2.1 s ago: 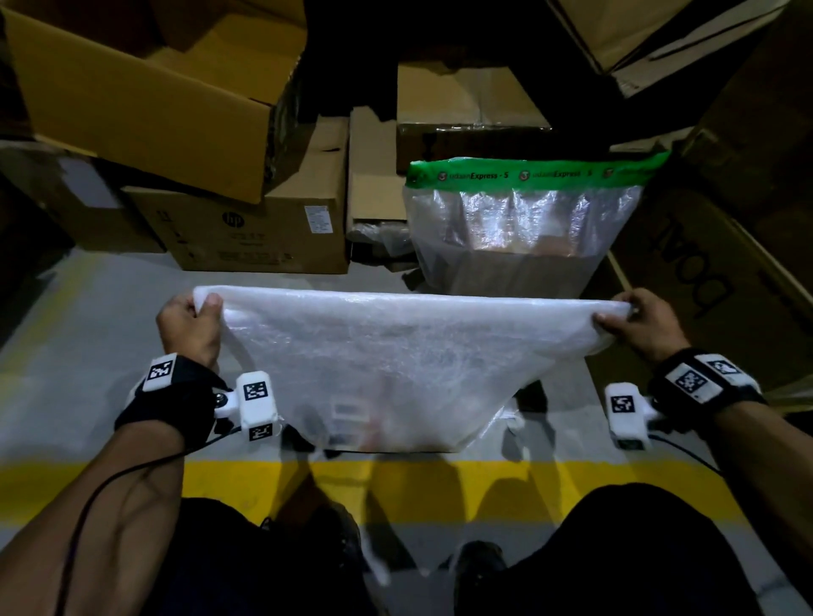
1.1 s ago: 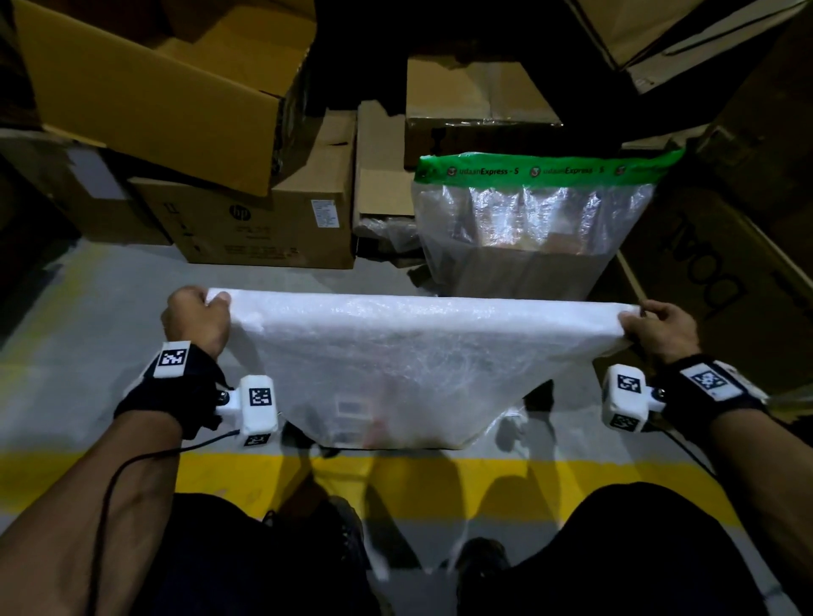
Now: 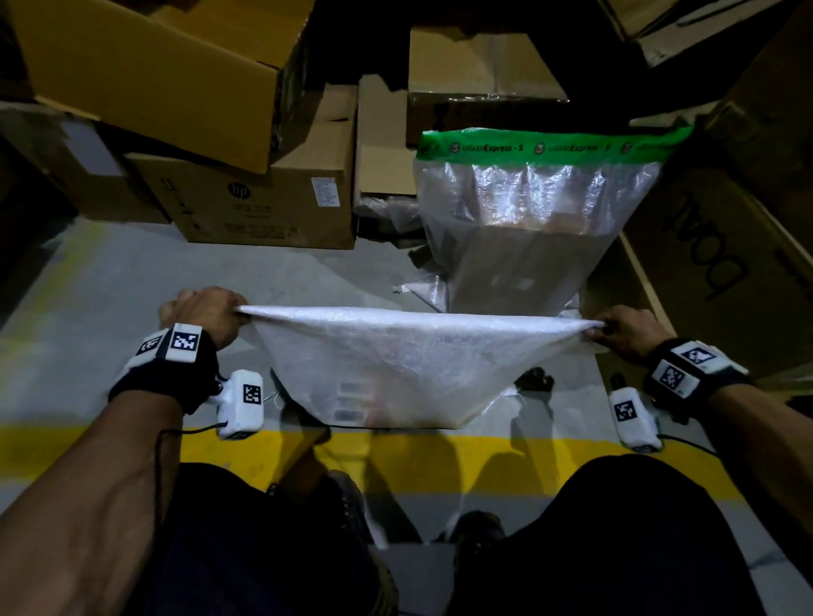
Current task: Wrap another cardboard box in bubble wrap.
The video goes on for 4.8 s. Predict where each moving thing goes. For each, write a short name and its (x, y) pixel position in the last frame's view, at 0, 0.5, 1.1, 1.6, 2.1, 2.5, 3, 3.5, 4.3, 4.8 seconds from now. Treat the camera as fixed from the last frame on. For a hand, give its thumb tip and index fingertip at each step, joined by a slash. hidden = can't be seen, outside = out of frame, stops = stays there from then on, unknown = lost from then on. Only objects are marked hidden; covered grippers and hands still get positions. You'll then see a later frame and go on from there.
left hand: (242, 315)/(245, 319) (396, 340)/(391, 312) (408, 326)/(397, 327) (400, 314)/(389, 320) (406, 313)/(394, 320) (405, 315)/(395, 319) (401, 324)/(386, 328) (312, 320)/(308, 317) (240, 300)/(235, 291) (231, 291)/(226, 300)
right hand: (584, 335)/(591, 336) (581, 338)/(583, 341) (516, 335)/(518, 319) (462, 322)/(474, 318) (579, 330)/(582, 332) (574, 323)/(574, 317) (444, 330)/(449, 326) (447, 319)/(456, 328) (461, 315)/(470, 322) (524, 324)/(528, 318)

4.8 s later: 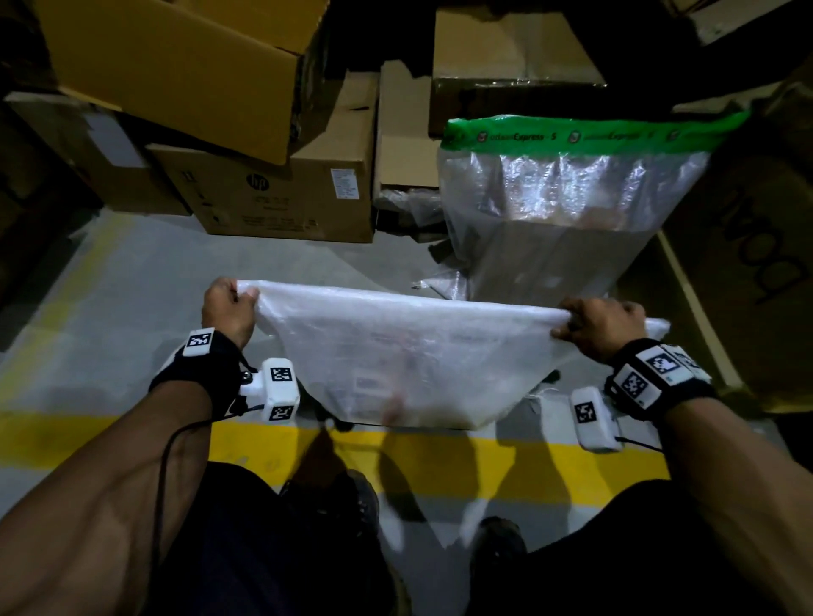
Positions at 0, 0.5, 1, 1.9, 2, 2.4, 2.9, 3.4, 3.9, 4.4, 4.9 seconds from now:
translucent white plastic bag containing a box: (422, 357) (426, 354) (427, 354) (424, 368) (424, 369) (418, 374) (421, 376) (423, 376) (425, 375) (429, 374) (433, 377)
left hand: (248, 286)/(244, 295) (243, 286)/(240, 278) (240, 285)/(239, 276) (248, 301)/(243, 291) (255, 300)/(254, 298) (317, 342)/(310, 323) (405, 352)/(404, 348) (402, 348)/(402, 350) (408, 342)/(400, 339) (416, 348)/(410, 333) (429, 336)/(418, 340)
right hand: (554, 326)/(559, 320) (630, 325)/(636, 310) (640, 316)/(648, 300) (619, 333)/(619, 330) (616, 335)/(616, 338) (603, 347)/(613, 352) (604, 352)/(612, 360) (572, 368)/(565, 344) (581, 345)/(569, 336) (459, 340)/(467, 339) (492, 345)/(494, 350)

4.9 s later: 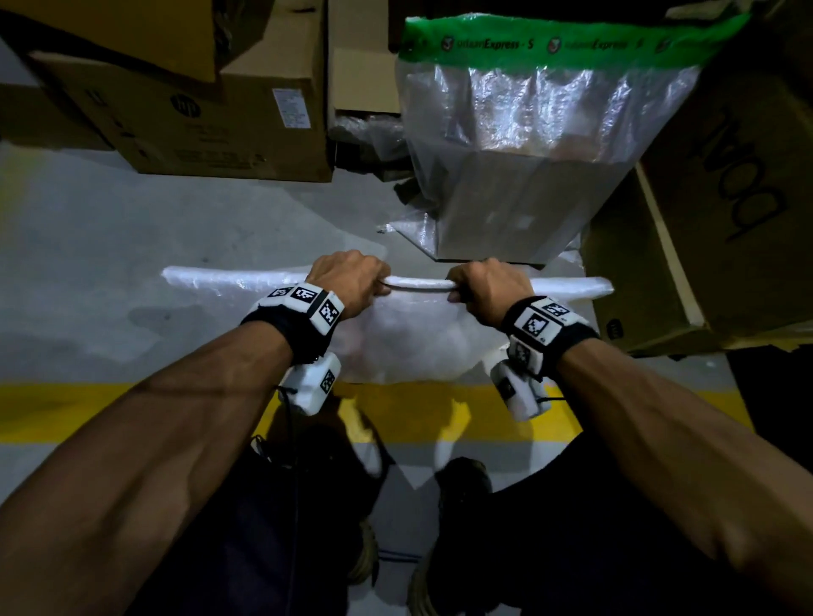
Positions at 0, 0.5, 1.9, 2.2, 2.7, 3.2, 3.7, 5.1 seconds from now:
translucent white plastic bag containing a box: (394, 328) (392, 324) (392, 330) (376, 325) (373, 323) (370, 319) (375, 290) (400, 338)
left hand: (387, 283)/(376, 288) (391, 277)/(379, 282) (394, 293)/(380, 292) (320, 293)/(321, 283) (268, 279)/(262, 267) (249, 246)/(238, 227) (267, 208)/(267, 219) (373, 272)/(363, 273)
right hand: (457, 291)/(459, 296) (546, 292)/(546, 293) (412, 297)/(420, 288) (414, 282)/(422, 284) (421, 275)/(428, 279) (422, 274)/(430, 274) (434, 257)/(445, 251) (359, 390)/(390, 405)

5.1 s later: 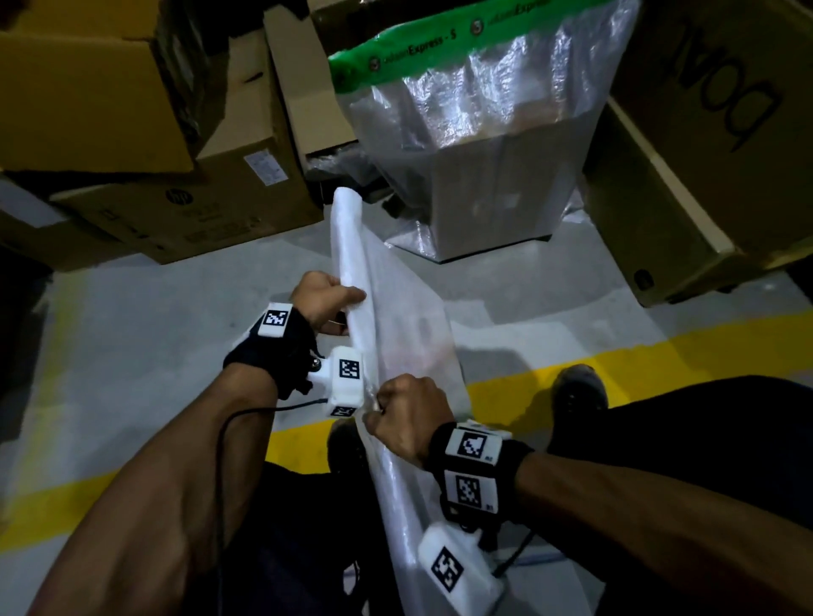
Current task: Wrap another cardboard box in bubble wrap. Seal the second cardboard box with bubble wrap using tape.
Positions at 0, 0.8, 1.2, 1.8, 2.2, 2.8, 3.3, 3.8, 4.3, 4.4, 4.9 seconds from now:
translucent white plastic bag containing a box: (400, 356) (415, 361) (420, 349) (428, 343) (425, 345) (408, 356) (396, 381) (394, 386) (388, 392) (389, 388) (391, 404)
teal tape dispenser with green tape: hidden hidden hidden outside outside outside (400, 177) (431, 222) (397, 258) (390, 266) (388, 266)
left hand: (361, 299)/(354, 302) (380, 291)/(372, 243) (394, 290)/(398, 262) (399, 289)/(400, 268) (398, 287)/(399, 264) (365, 292)/(365, 263) (342, 310)/(336, 260) (340, 297)/(325, 257) (324, 281)/(343, 272) (329, 275)/(345, 275) (349, 271)/(356, 275)
right hand: (369, 416)/(399, 424) (603, 41)/(604, 29) unknown

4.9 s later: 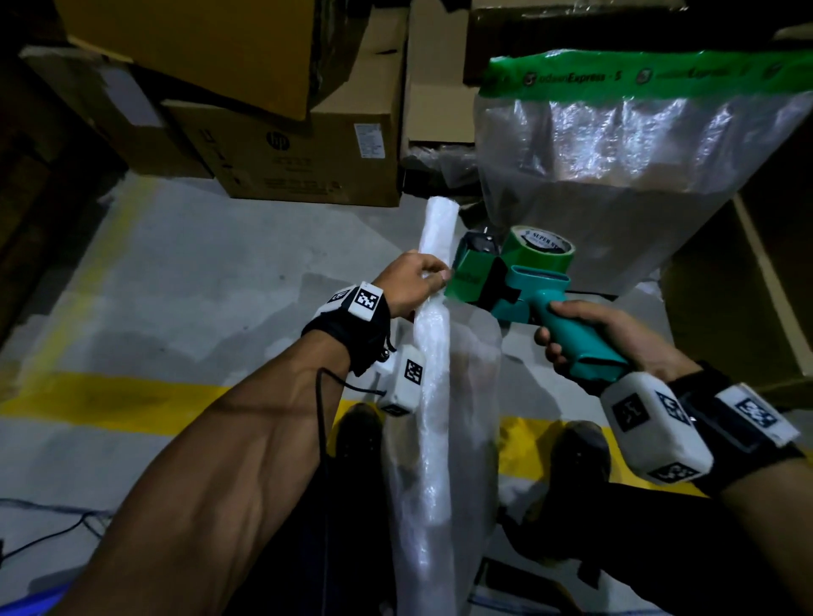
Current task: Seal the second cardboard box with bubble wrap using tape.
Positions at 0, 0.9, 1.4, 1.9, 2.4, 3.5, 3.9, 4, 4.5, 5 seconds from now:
translucent white plastic bag containing a box: (445, 413) (442, 399) (447, 386) (447, 395) (450, 392) (447, 391) stops
teal tape dispenser with green tape: (527, 286) (554, 278) (562, 254) stops
left hand: (448, 271)/(448, 276) (425, 267)/(428, 266) (420, 233)/(411, 227) (412, 240)/(415, 205) (410, 240)/(414, 218) (412, 233)/(409, 218) (410, 232)/(415, 220) (405, 234)/(411, 221) (391, 231)/(400, 215) (400, 236)/(407, 223)
right hand: (552, 305)/(529, 315) (571, 290)/(550, 297) (561, 268)/(548, 270) (559, 265)/(540, 265) stops

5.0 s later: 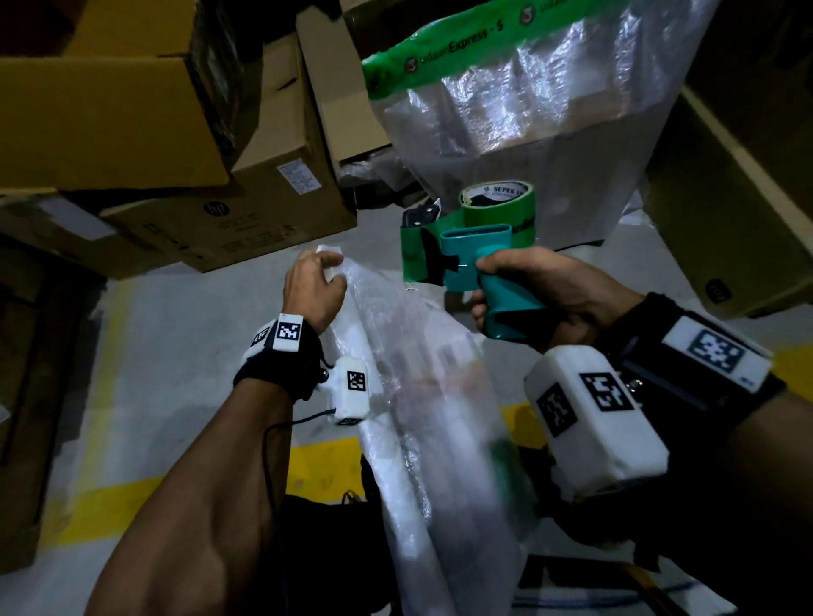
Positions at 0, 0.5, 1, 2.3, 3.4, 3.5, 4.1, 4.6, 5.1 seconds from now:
translucent white plastic bag containing a box: (429, 417) (428, 418) (430, 418) (421, 435) (416, 427) (418, 428) (418, 427) (420, 431) (420, 434)
teal tape dispenser with green tape: (475, 248) (476, 248) (477, 247) (462, 243) (361, 213) (358, 217) (361, 222) stops
left hand: (333, 273)/(338, 256) (328, 280)/(311, 263) (335, 274)/(342, 267) (339, 291)/(315, 305) (337, 288)/(313, 277) (337, 288)/(306, 270) (340, 290)/(310, 245) (340, 283)/(323, 281) (335, 282)/(321, 284)
right hand: (475, 266)/(461, 264) (475, 267)/(461, 264) (476, 265)/(462, 260) (464, 263)/(456, 267) (384, 255)/(392, 245) (383, 258)/(392, 246) (384, 268)/(395, 250) (391, 273)/(399, 253) (390, 274)/(399, 253)

